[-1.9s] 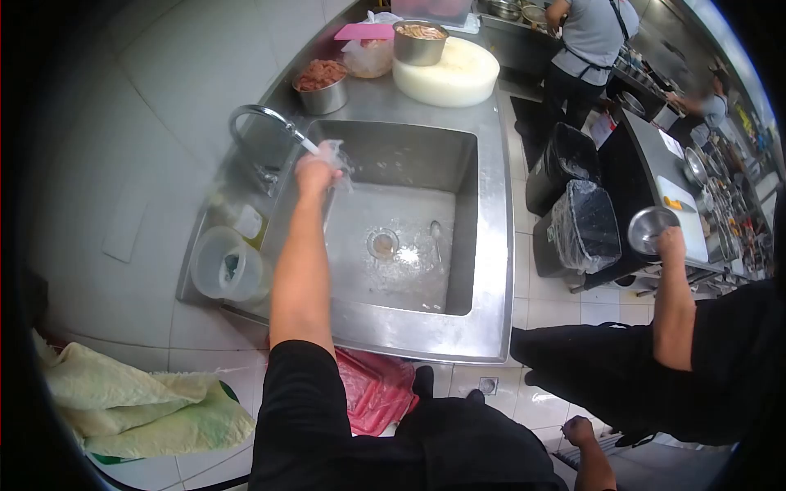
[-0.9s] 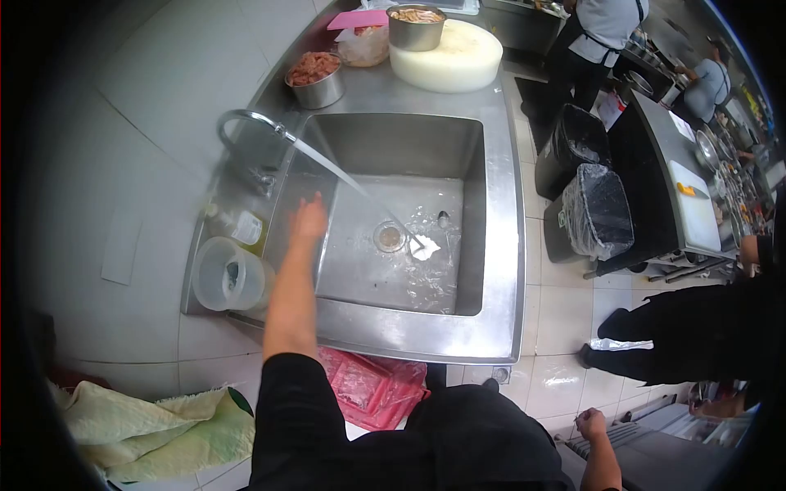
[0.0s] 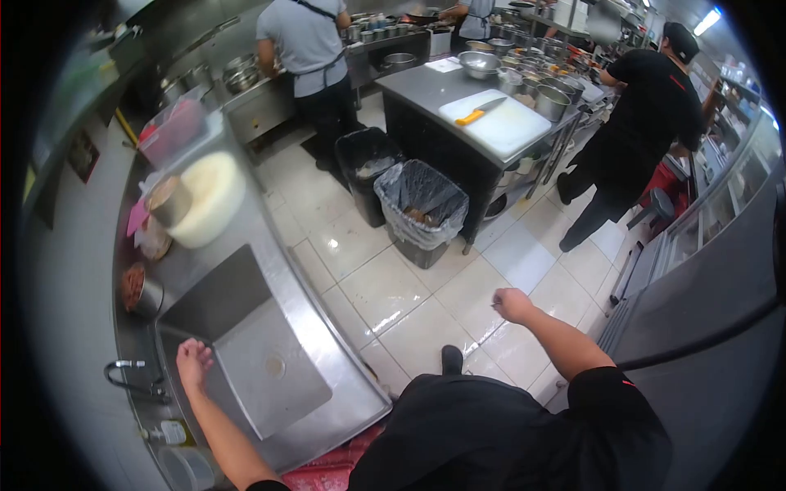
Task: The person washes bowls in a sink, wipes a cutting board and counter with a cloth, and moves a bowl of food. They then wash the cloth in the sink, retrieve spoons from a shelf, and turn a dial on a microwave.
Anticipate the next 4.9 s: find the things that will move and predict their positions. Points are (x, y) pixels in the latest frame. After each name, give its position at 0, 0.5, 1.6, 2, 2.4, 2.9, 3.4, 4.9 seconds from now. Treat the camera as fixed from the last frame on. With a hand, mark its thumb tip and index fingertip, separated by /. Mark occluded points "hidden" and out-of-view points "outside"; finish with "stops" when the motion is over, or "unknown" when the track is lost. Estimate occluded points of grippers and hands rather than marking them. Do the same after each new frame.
brown cleaning cloth: (524, 101) (524, 101) (524, 101) (520, 97) (439, 68) (408, 85) (438, 79) (460, 99)
left hand: (193, 342)/(195, 342) (232, 336)/(234, 338) unknown
right hand: (495, 306)/(496, 302) (448, 163)/(444, 159) unknown

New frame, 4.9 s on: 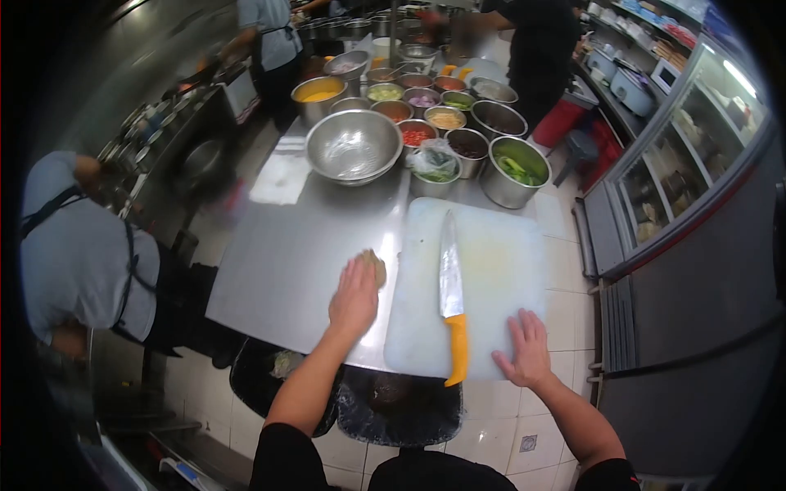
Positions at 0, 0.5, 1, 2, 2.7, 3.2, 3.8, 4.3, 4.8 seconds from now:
brown cleaning cloth: (371, 268) (390, 262) (423, 242) (296, 284) outside hidden hidden hidden hidden
left hand: (369, 281)/(368, 260) (383, 279)/(390, 264) (400, 259)/(409, 237) (308, 285)/(304, 268) (338, 486)/(325, 477) unknown
right hand: (497, 354)/(515, 320) (498, 353)/(515, 320) (501, 356)/(519, 323) (501, 356)/(519, 324) (502, 360)/(516, 329) (477, 450)/(474, 437) outside unknown

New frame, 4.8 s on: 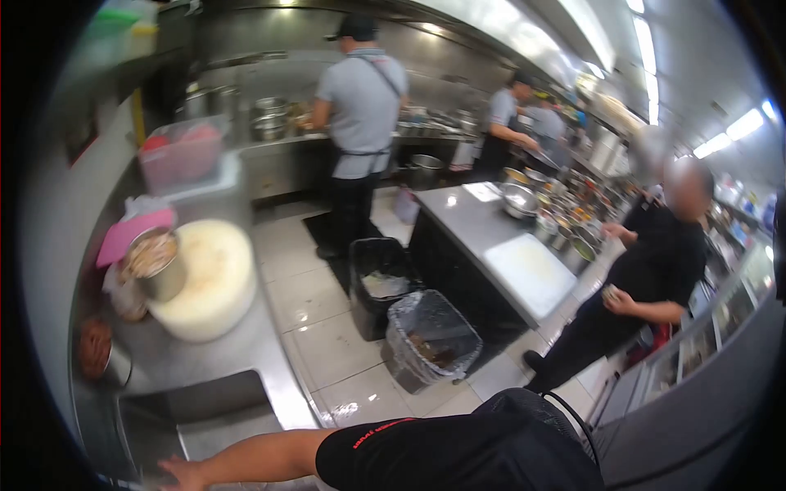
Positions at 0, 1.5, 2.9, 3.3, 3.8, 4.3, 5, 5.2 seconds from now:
brown cleaning cloth: hidden outside outside outside outside (183, 482) (200, 477) (202, 472)
left hand: outside/(143, 483) (201, 481)/(201, 482) outside (185, 490)/(177, 483) (203, 486)/(205, 481) (213, 487)/(196, 480) outside (141, 484)/(139, 483)
right hand: outside (168, 486)/(179, 484) outside/(187, 487) (169, 476)/(175, 483) outside (167, 451)/(179, 460) (196, 470)/(202, 463) (197, 465)/(202, 457)

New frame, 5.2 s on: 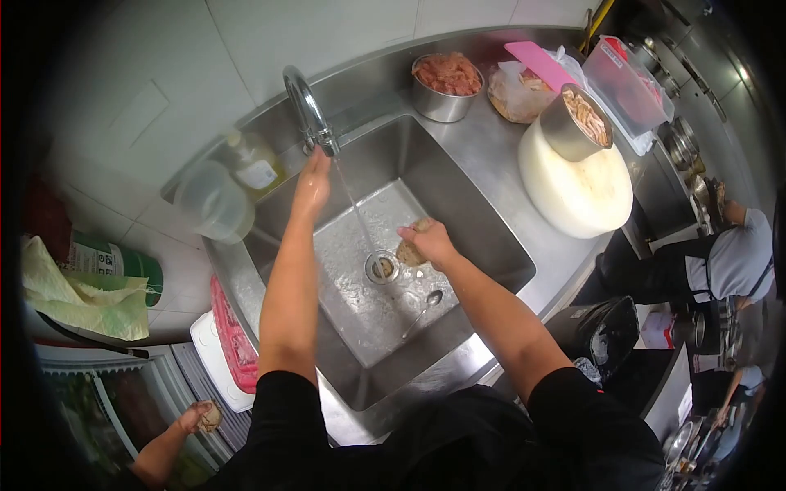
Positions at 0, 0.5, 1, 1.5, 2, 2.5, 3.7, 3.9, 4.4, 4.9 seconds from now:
brown cleaning cloth: (411, 250) (387, 259) hidden hidden hidden hidden (661, 449) stops
metal spoon: (427, 307) (437, 315) (447, 323) (457, 330) (451, 326) (445, 322) hidden hidden (519, 225) (515, 263)
left hand: (330, 165)/(323, 159) (408, 279)/(410, 274) (416, 301)/(409, 291) (456, 337)/(446, 319) (493, 331)/(471, 329) (450, 322)/(437, 330) (475, 250)/(460, 254) (465, 228)/(454, 234) (509, 243)/(508, 241) (509, 280)/(507, 282)
right hand: (399, 230)/(408, 231) (382, 242)/(377, 244) (400, 268)/(407, 265) (613, 346)/(621, 333) (663, 439)/(669, 436) (623, 360)/(630, 345) (553, 280)/(559, 272) (557, 275)/(557, 272) (521, 249)/(512, 244) (484, 206)/(486, 211)

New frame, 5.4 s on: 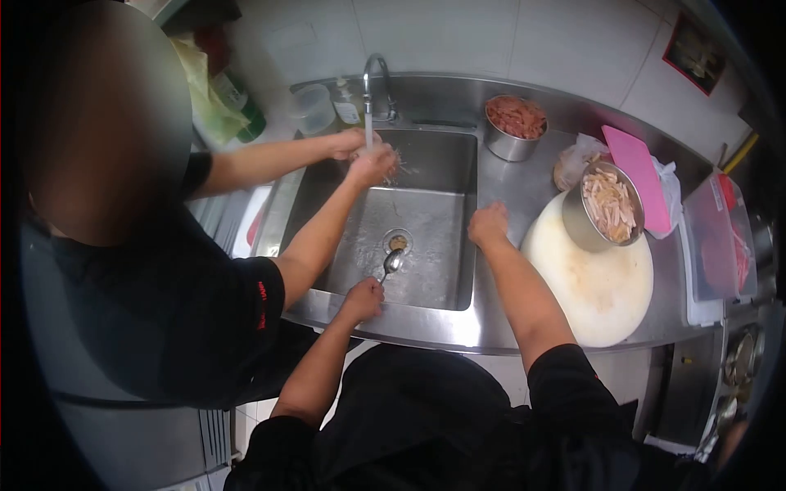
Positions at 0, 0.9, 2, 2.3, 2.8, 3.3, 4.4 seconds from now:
metal spoon: (389, 269) (385, 329) (415, 305) (487, 262) (471, 227) (429, 259) (433, 6)
left hand: (381, 289)/(381, 293) (368, 354)/(368, 349) (410, 348)/(413, 336) (460, 326)/(466, 314) (470, 262)/(471, 257) (430, 289)/(433, 286) (487, 17)/(519, 46)
right hand: (475, 229)/(485, 218) (458, 222)/(460, 204) (420, 301)/(422, 296) (509, 228)/(494, 227) (587, 9)/outside unknown

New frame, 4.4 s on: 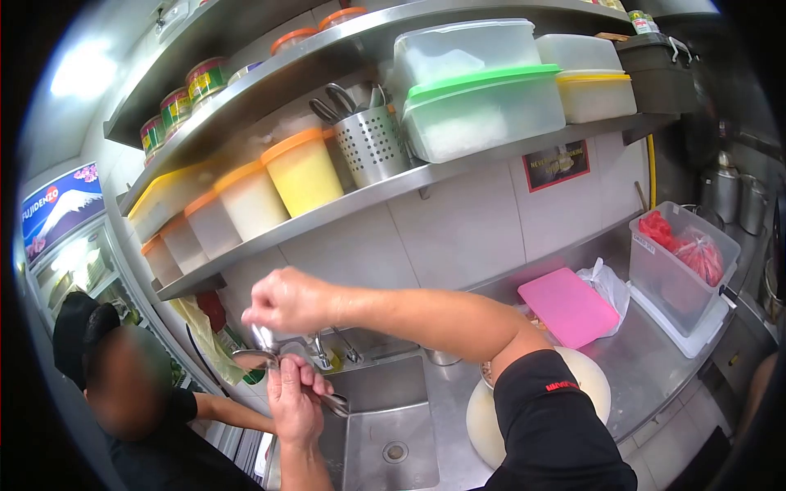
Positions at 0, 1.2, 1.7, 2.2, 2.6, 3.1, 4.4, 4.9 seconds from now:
metal spoon: (264, 363) (272, 417) (279, 420) (231, 475) outside hidden hidden hidden
metal spoons: (267, 341) (275, 407) (275, 408) (224, 463) outside hidden hidden hidden
left hand: (281, 358)/(298, 360) (281, 415)/(291, 417) (288, 419)/(303, 421) (230, 473)/(243, 471) outside unknown
right hand: (248, 316)/(267, 311) (362, 97)/(367, 92) (360, 56)/(357, 51) (175, 304)/(173, 287) outside unknown

